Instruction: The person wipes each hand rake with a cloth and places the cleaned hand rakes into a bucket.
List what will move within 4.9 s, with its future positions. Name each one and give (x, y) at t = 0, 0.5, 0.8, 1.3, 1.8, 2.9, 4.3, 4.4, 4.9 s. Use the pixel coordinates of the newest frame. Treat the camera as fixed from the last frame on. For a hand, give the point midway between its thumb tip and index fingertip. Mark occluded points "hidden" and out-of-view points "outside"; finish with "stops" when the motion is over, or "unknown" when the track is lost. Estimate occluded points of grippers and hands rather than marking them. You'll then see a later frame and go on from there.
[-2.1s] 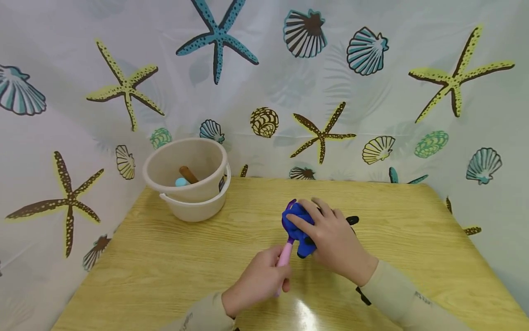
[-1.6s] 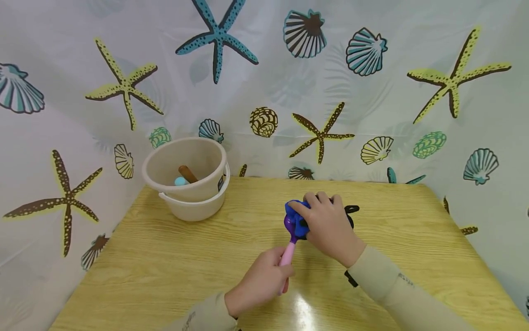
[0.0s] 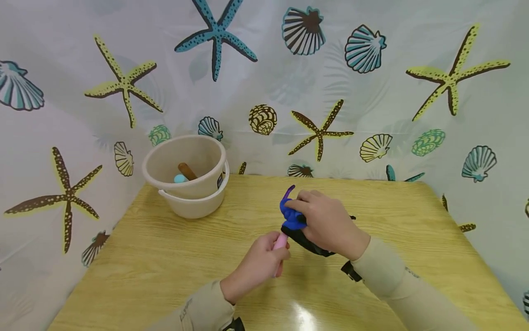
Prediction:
purple hand rake with pink handle: (283, 237) (286, 235) (286, 236) (288, 237) (290, 238) (288, 239) (289, 249) (292, 245) (286, 234)
blue and black cloth: (299, 228) (302, 231) (306, 244) (303, 229) (317, 229) (318, 230) (302, 235) (302, 228) (311, 241)
left hand: (290, 248) (291, 250) (289, 251) (292, 253) (294, 254) (292, 255) (296, 258) (297, 259) (292, 249)
right hand: (293, 209) (298, 216) (298, 223) (297, 216) (311, 215) (311, 219) (296, 218) (298, 215) (304, 223)

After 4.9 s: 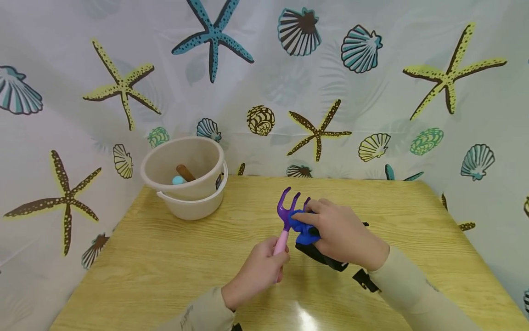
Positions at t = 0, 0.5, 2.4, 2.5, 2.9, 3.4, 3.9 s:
purple hand rake with pink handle: (284, 234) (289, 239) (293, 242) (291, 241) (282, 235) (280, 237) (274, 226)
blue and black cloth: (309, 241) (303, 231) (303, 219) (305, 223) (303, 237) (311, 214) (318, 216)
right hand: (301, 223) (300, 216) (299, 207) (301, 211) (299, 221) (306, 207) (309, 202)

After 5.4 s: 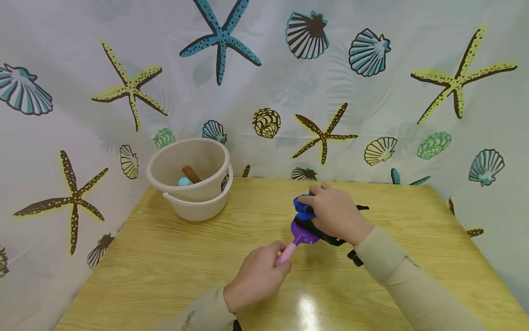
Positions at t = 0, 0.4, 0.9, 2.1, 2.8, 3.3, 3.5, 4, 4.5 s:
purple hand rake with pink handle: (294, 245) (286, 252) (293, 244) (299, 254) (293, 248) (286, 248) (289, 242) (289, 241) (294, 249)
blue and black cloth: (308, 219) (303, 246) (319, 220) (329, 221) (310, 237) (306, 254) (310, 245) (309, 236) (313, 224)
left hand: (291, 252) (291, 254) (291, 254) (293, 265) (291, 259) (292, 250) (292, 253) (287, 255) (286, 264)
right hand: (302, 207) (297, 229) (310, 206) (312, 204) (304, 226) (302, 240) (308, 231) (303, 222) (307, 210)

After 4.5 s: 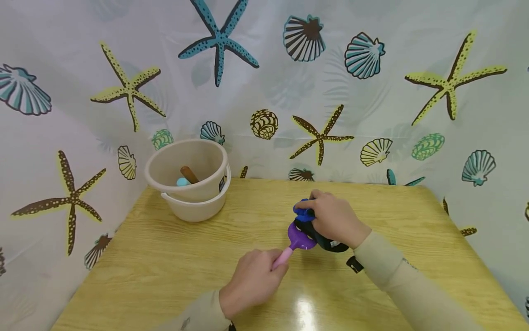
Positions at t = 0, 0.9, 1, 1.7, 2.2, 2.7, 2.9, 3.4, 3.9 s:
purple hand rake with pink handle: (291, 248) (214, 162) (204, 147) (187, 156) (191, 167) (190, 170) (190, 171) stops
blue and black cloth: (310, 223) (332, 225) (330, 226) (338, 237) (337, 243) (337, 244) (337, 239) (323, 225) (311, 223)
left hand: (284, 262) (217, 169) (209, 155) (188, 158) (194, 163) (204, 175) (206, 170) (247, 185) (270, 213)
right hand: (304, 210) (322, 207) (322, 208) (327, 221) (324, 224) (323, 225) (324, 220) (315, 206) (303, 204)

